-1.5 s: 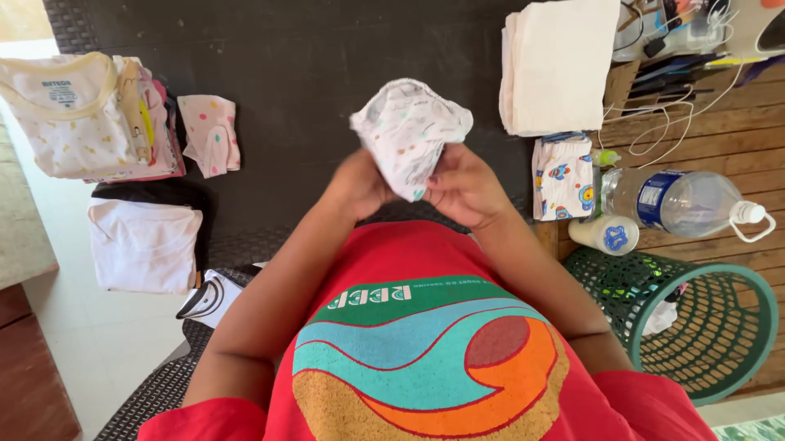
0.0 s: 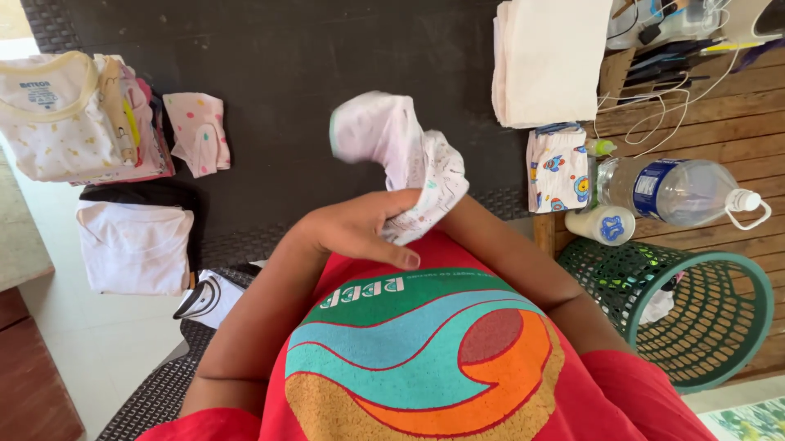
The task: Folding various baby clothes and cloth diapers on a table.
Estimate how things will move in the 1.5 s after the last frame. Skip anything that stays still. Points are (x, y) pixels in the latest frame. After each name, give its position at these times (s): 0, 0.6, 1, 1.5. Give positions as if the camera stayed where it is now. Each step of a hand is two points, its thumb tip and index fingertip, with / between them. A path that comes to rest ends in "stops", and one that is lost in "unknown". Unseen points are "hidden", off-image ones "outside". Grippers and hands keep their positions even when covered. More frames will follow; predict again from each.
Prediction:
white patterned baby garment: (408, 165) (348, 121) (361, 138) (370, 147)
left hand: (412, 264)/(444, 210) (262, 103)/(263, 85) (387, 184)/(369, 178) (326, 200)/(310, 185)
right hand: (375, 160)/(363, 138) (444, 141)/(449, 125) (400, 164)/(389, 131) (419, 162)/(432, 134)

